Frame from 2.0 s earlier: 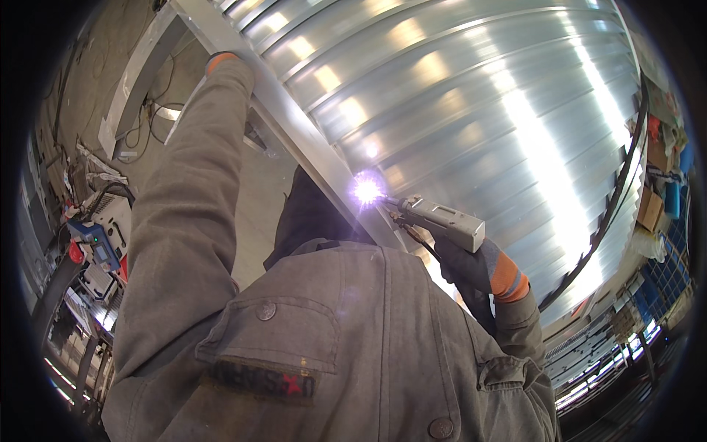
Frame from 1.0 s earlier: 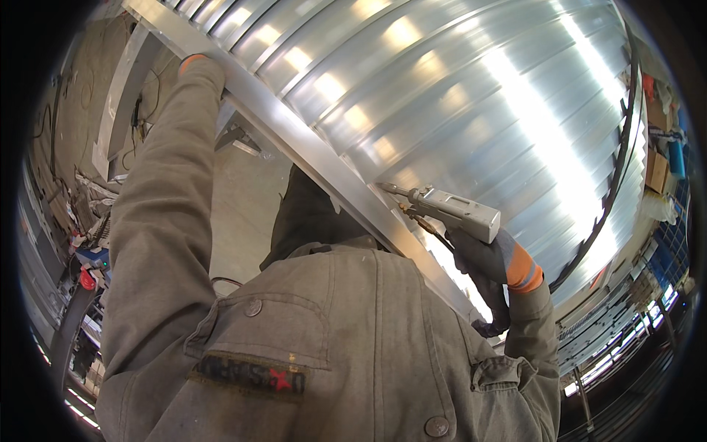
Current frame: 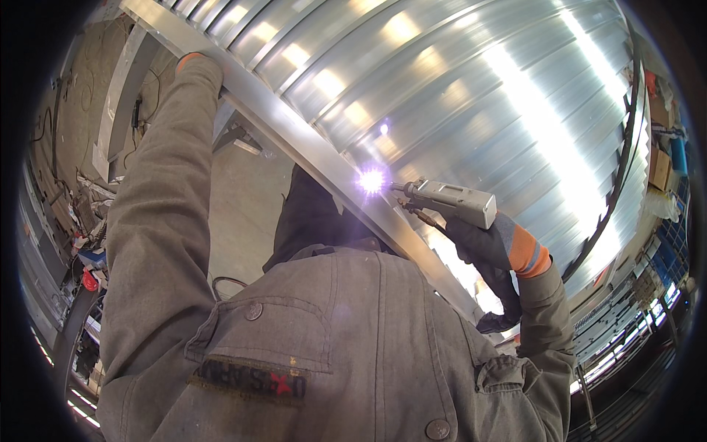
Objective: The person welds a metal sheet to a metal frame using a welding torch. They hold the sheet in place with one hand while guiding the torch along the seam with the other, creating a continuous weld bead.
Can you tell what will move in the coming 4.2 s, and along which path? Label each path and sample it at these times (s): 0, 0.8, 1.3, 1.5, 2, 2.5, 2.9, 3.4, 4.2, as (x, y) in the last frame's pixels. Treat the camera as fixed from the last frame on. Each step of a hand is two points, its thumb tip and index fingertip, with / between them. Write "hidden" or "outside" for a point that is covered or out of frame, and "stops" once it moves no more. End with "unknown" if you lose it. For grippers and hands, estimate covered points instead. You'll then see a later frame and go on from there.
silver handheld welding torch: (453, 202) (457, 210) (461, 217) (463, 219) (467, 226) (474, 235) (467, 234) (467, 232) (471, 239)
right hand: (453, 229)/(437, 201) (458, 235)/(442, 208) (460, 241)/(448, 216) (462, 244)/(450, 219) (467, 252)/(455, 233) (472, 258)/(464, 244) (464, 256)/(454, 243) (463, 257)/(451, 233) (468, 260)/(455, 244)

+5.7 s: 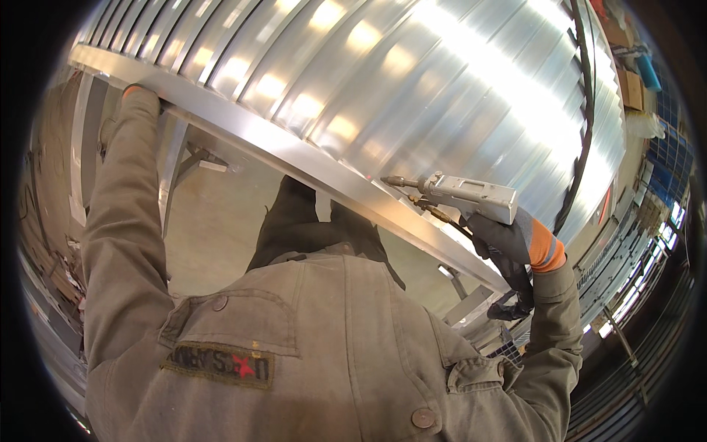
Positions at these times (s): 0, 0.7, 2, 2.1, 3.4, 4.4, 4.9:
silver handheld welding torch: (472, 197) (462, 189) (452, 176) (454, 177) (469, 188) stops
left hand: (161, 91)/(154, 95) (238, 134)/(232, 131) unknown
right hand: (468, 221)/(458, 212) (458, 212)/(456, 211) (450, 199)/(449, 196) (453, 200)/(452, 197) (471, 211)/(465, 206) stops

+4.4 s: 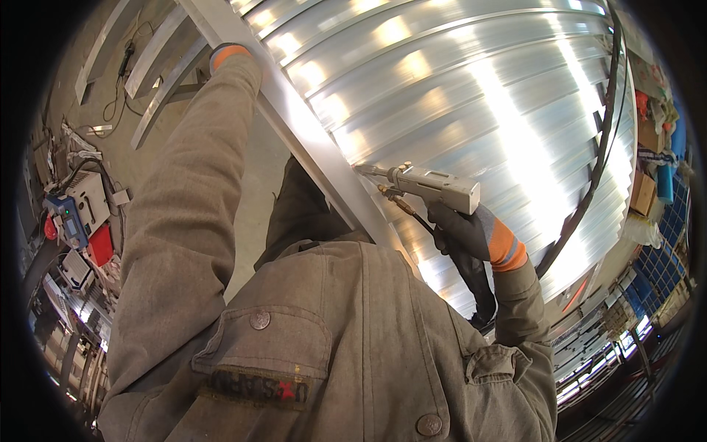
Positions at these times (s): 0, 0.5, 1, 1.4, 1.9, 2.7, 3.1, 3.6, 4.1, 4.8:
silver handheld welding torch: (437, 188) (439, 184) (441, 188) (444, 193) (447, 201) (462, 224) (447, 220) (446, 216) (448, 218) (454, 227)
right hand: (434, 212)/(423, 205) (433, 206)/(429, 204) (435, 210)/(431, 208) (439, 215)/(433, 213) (444, 225)/(437, 220) (456, 246)/(448, 242) (444, 244)/(434, 233) (447, 238)/(437, 224) (448, 241)/(436, 222) (449, 248)/(436, 226)

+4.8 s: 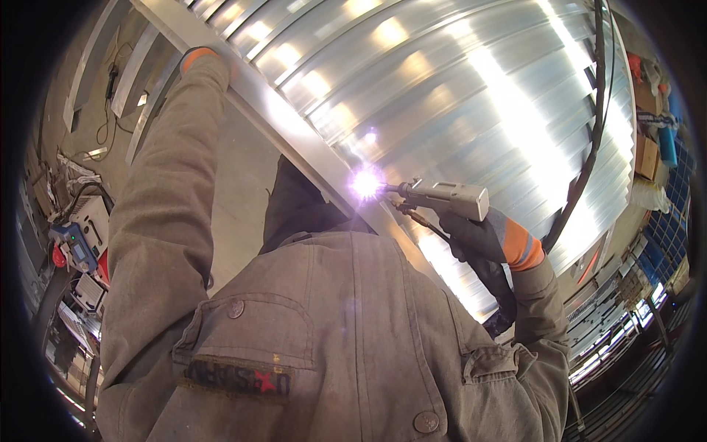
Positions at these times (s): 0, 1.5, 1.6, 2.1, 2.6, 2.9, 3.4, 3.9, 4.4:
silver handheld welding torch: (446, 198) (455, 222) (454, 221) (453, 221) (453, 221) (456, 224) (459, 229) (461, 234) (461, 238)
right hand: (442, 220)/(428, 199) (453, 245)/(442, 234) (452, 244)/(441, 234) (450, 243)/(442, 230) (451, 244)/(441, 228) (453, 246)/(444, 230) (455, 252)/(446, 238) (458, 256)/(447, 243) (459, 257)/(450, 242)

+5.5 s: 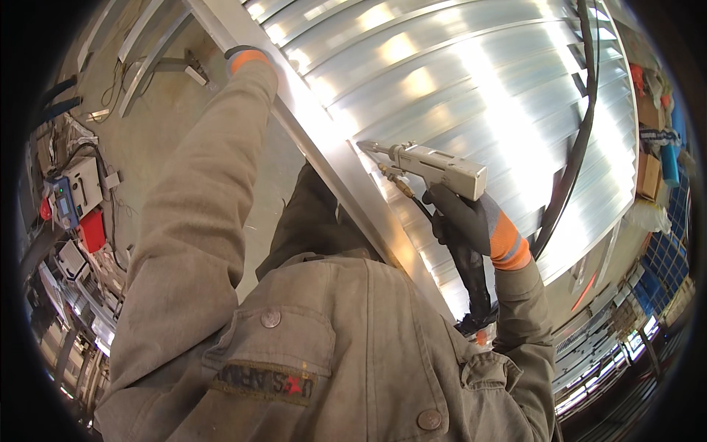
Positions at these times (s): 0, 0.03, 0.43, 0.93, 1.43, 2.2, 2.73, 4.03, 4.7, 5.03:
silver handheld welding torch: (441, 170) (439, 169) (436, 162) (433, 154) (434, 158) (438, 169) (439, 178) (441, 196) (444, 199) (448, 204)
right hand: (436, 194)/(426, 197) (435, 191)/(426, 195) (428, 183)/(425, 188) (427, 173)/(427, 185) (428, 175)/(429, 189) (433, 195)/(424, 194) (434, 197)/(431, 202) (433, 219)/(430, 216) (440, 224)/(435, 218) (444, 228)/(436, 223)

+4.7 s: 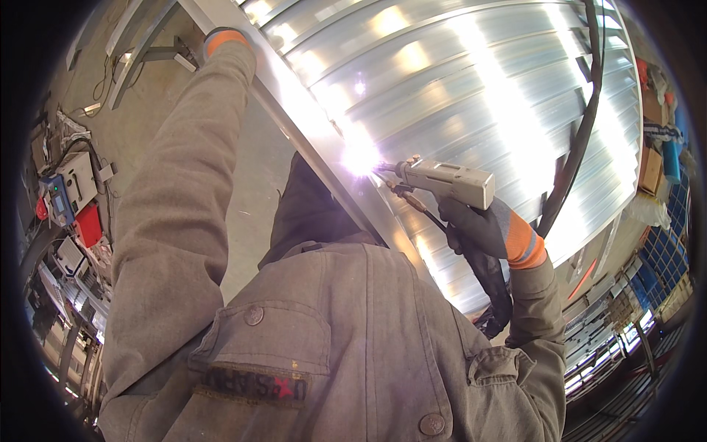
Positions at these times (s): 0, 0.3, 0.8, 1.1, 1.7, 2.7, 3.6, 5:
silver handheld welding torch: (449, 181) (452, 187) (455, 195) (457, 201) (469, 223) (456, 214) (460, 220) (479, 268)
right hand: (445, 207)/(438, 201) (448, 212)/(439, 206) (452, 221)/(438, 207) (453, 227)/(445, 220) (464, 247)/(451, 235) (452, 244)/(442, 219) (456, 247)/(445, 227) (462, 304)/(463, 270)

